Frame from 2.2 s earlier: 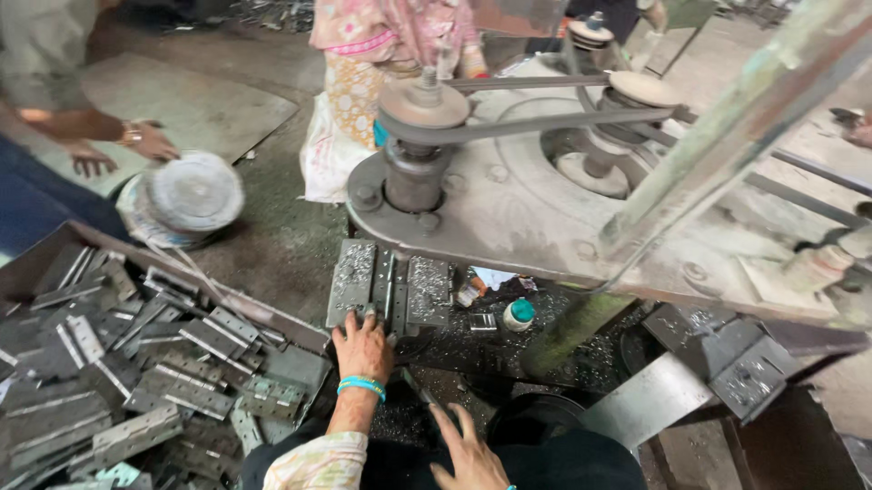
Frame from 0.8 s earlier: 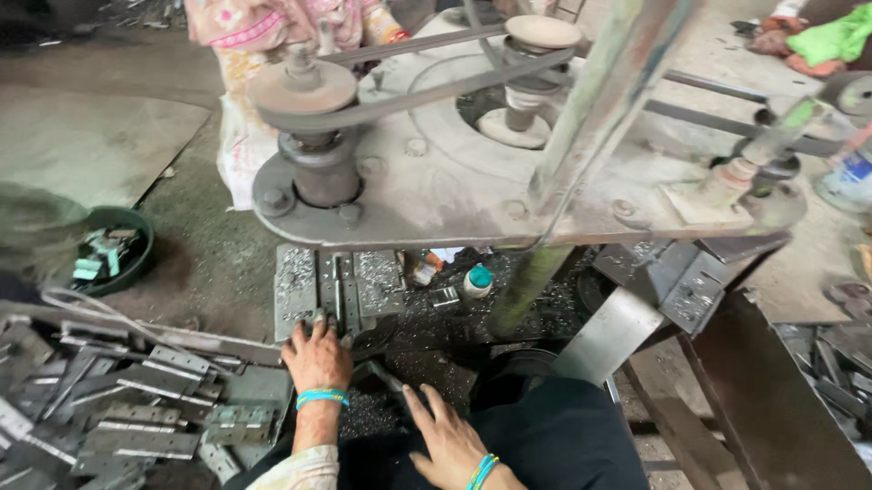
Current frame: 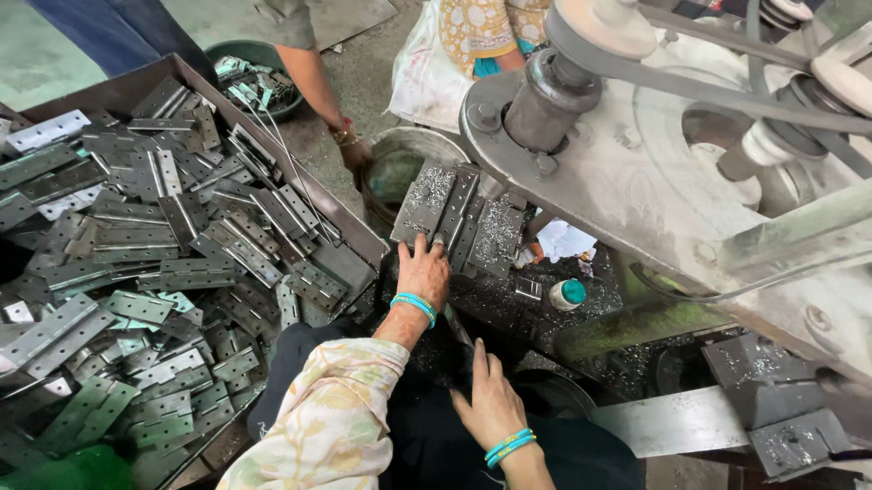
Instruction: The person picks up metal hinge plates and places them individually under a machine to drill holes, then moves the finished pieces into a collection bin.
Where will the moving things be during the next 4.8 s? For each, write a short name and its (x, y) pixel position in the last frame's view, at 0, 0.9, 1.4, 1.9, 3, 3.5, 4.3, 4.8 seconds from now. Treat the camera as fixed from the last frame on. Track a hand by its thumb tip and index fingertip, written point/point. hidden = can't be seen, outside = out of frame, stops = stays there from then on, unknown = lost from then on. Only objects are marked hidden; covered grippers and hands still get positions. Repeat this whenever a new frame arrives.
steel hinge: (458, 218) (464, 204) (466, 200) (464, 203) (466, 193) (464, 197) (470, 189) (456, 213)
drill press lever handle: (459, 331) (456, 325) (455, 344) (457, 331) (452, 350) (450, 352) (454, 346) (451, 335)
left hand: (442, 276)/(441, 262) (456, 256)/(452, 248) (462, 247)/(456, 241) (457, 257)/(452, 249) (454, 242)/(452, 233) (456, 229)/(456, 217) (464, 224)/(459, 218) (448, 250)/(446, 240)
right hand: (453, 392)/(483, 337) (455, 364)/(477, 333) (451, 381)/(470, 348) (455, 366)/(471, 339) (449, 386)/(466, 352) (447, 389)/(465, 357) (447, 383)/(464, 353) (449, 369)/(465, 339)

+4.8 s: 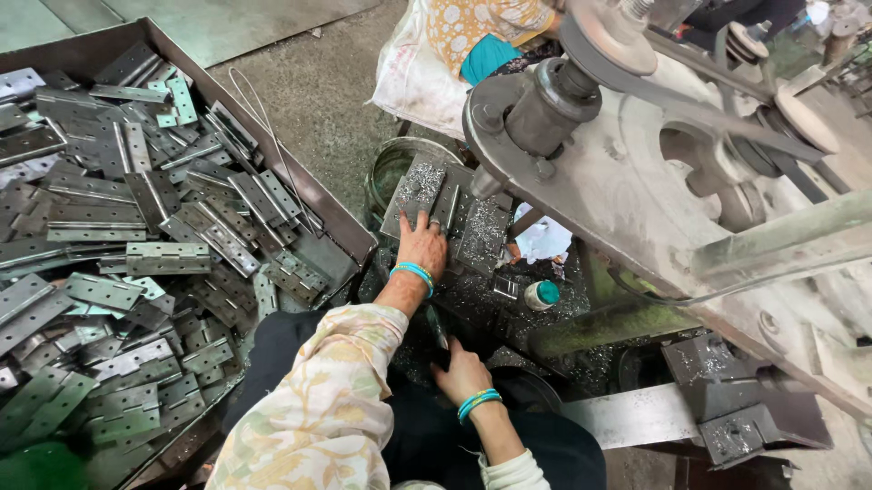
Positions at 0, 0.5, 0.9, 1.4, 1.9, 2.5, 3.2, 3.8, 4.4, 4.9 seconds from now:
steel hinge: (448, 210) (441, 235) (445, 238) (472, 237) (446, 235) (450, 220) (449, 215) (455, 205) (460, 193) (458, 197)
left hand: (438, 246)/(436, 236) (434, 266)/(433, 252) (440, 257)/(444, 237) (432, 234)/(425, 212) (433, 263)/(433, 250) (447, 245)/(442, 239) (443, 243)/(439, 238) (447, 233)/(444, 228) stops
right hand: (433, 364)/(449, 335) (436, 362)/(450, 334) (442, 343)/(453, 319) (486, 263)/(493, 249) (449, 300)/(457, 271) (436, 373)/(454, 335) (430, 372)/(449, 339) (431, 380)/(450, 346) (436, 366)/(452, 335) (431, 377)/(447, 347)

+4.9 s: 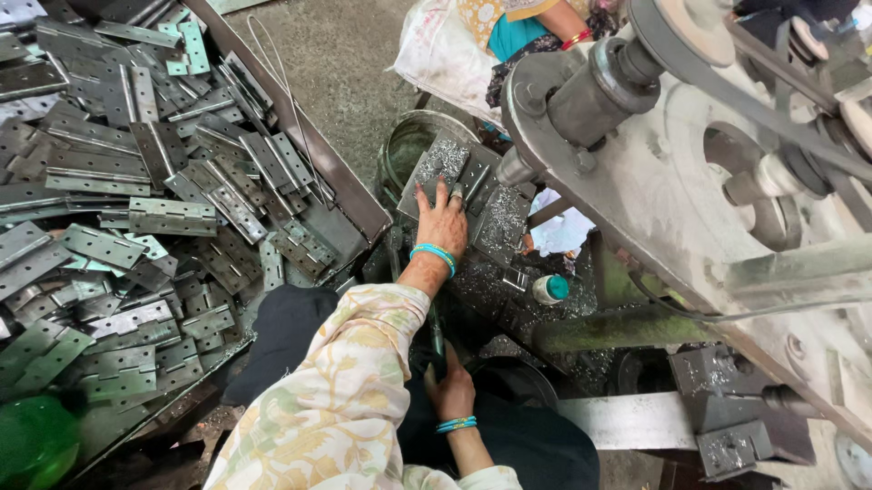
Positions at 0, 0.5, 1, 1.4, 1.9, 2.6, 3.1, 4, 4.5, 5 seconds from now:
steel hinge: (304, 249) (304, 249) (304, 249) (273, 255) (286, 241) (292, 247) (468, 216) (471, 168) (479, 160) (482, 161)
drill press lever handle: (436, 335) (446, 321) (442, 342) (438, 325) (441, 328) (435, 331) (436, 329) (430, 336) (439, 314) (436, 321)
left hand: (461, 222)/(457, 208) (466, 216)/(460, 206) (466, 225)/(470, 205) (311, 257)/(300, 234) (301, 254)/(293, 233) (293, 254)/(303, 236) (443, 260)/(464, 250) (445, 236)/(443, 225) stops
right hand: (429, 367)/(447, 339) (444, 354)/(458, 323) (431, 364)/(450, 333) (434, 356)/(446, 327) (436, 361)/(455, 326) (426, 368)/(450, 331) (428, 371)/(451, 331) (422, 368)/(443, 336) (433, 354)/(452, 322) (429, 361)/(449, 331)

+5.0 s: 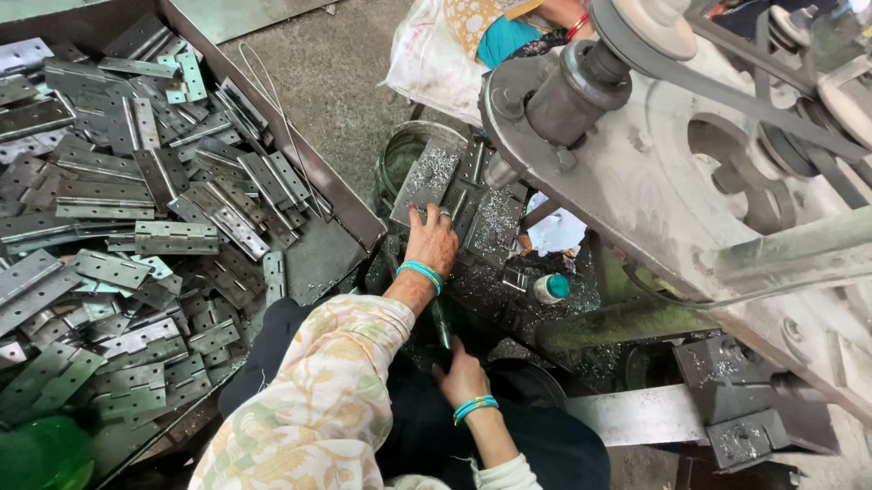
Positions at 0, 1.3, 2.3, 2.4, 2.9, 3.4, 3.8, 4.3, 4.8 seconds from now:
steel hinge: (477, 166) (474, 169) (467, 185) (469, 187) (468, 179) (472, 181) (450, 223) (448, 226) (473, 241)
left hand: (448, 245)/(444, 235) (452, 225)/(450, 219) (456, 217)/(452, 211) (456, 218)/(454, 207) (460, 213)/(456, 200) (458, 212)/(455, 203) (435, 263)/(433, 258) (441, 252)/(440, 243) (463, 236)/(460, 226)
right hand: (436, 367)/(455, 336) (435, 367)/(454, 334) (436, 364)/(454, 334) (438, 367)/(454, 339) (440, 362)/(457, 332) (438, 368)/(457, 335) (436, 356)/(454, 328) (439, 354)/(456, 326) (493, 272)/(513, 249)

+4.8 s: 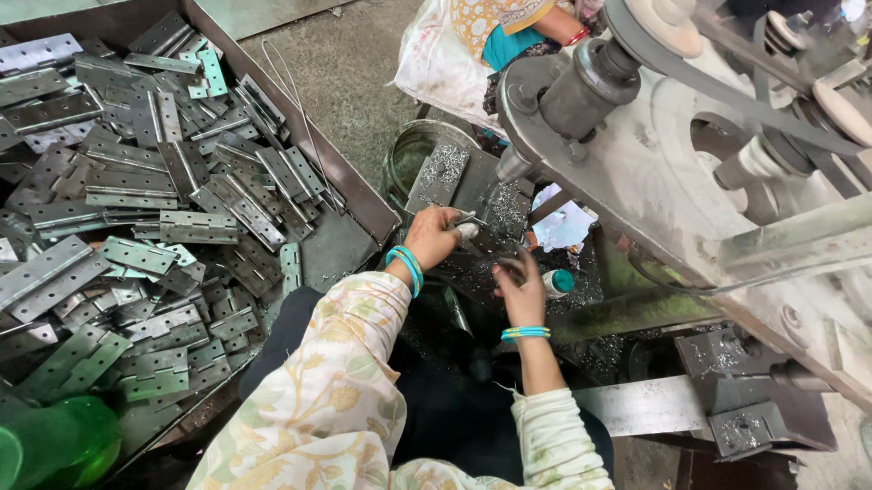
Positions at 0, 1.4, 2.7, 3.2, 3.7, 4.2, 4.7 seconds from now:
steel hinge: (480, 237) (466, 205) (472, 185) (477, 176) hidden hidden hidden
folded steel hinge: (290, 268) (290, 268) (290, 268) (290, 268) (290, 268) (306, 278) (301, 261)
drill press lever handle: (458, 314) (448, 325) (451, 322) (447, 334) (448, 322) stops
left hand: (471, 232)/(467, 223) (457, 231)/(454, 224) (462, 220)/(457, 211) (465, 218)/(462, 208) (355, 243)/(346, 219) (319, 286)/(326, 265) (313, 285)/(313, 261)
right hand: (498, 267)/(517, 246) (441, 367)/(461, 326) (447, 355)/(462, 325) (438, 364)/(455, 337) (445, 351)/(455, 327) stops

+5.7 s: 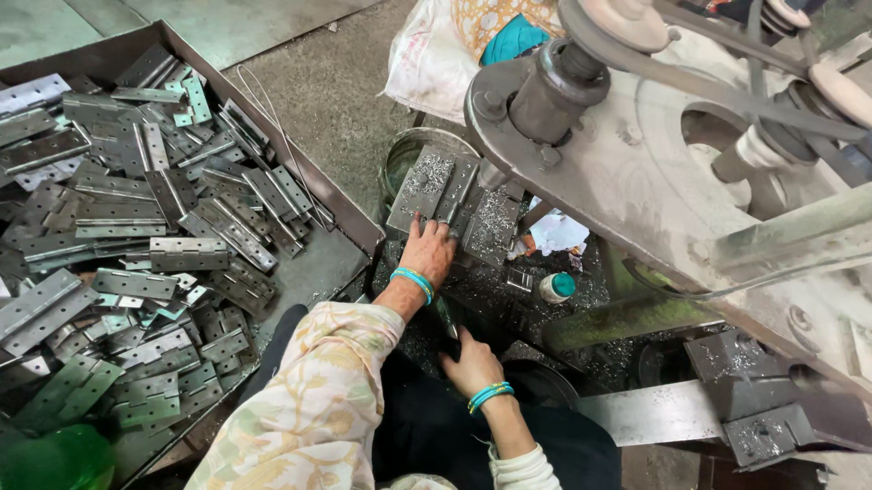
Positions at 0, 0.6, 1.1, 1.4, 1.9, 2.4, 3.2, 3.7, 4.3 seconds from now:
folded steel hinge: (456, 195) (462, 185) (465, 175) (472, 166) (461, 192) (462, 192) (463, 184) (461, 188) (448, 229)
drill press lever handle: (448, 318) (439, 341) (439, 336) (443, 337) (440, 333) (444, 329) (440, 330) (442, 325) (446, 321)
left hand: (445, 251)/(448, 240) (447, 239)/(446, 225) (445, 232)/(445, 226) (450, 229)/(449, 218) (449, 220)/(447, 214) (448, 226)/(447, 212) (454, 217)/(450, 209) (449, 219)/(449, 205) (444, 269)/(445, 255)
right hand: (441, 354)/(459, 325) (431, 375)/(448, 345) (430, 372)/(448, 341) (438, 374)/(456, 345) (435, 365)/(452, 336) (441, 367)/(456, 337) (433, 367)/(451, 336) (441, 363)/(457, 332) (441, 356)/(457, 328)

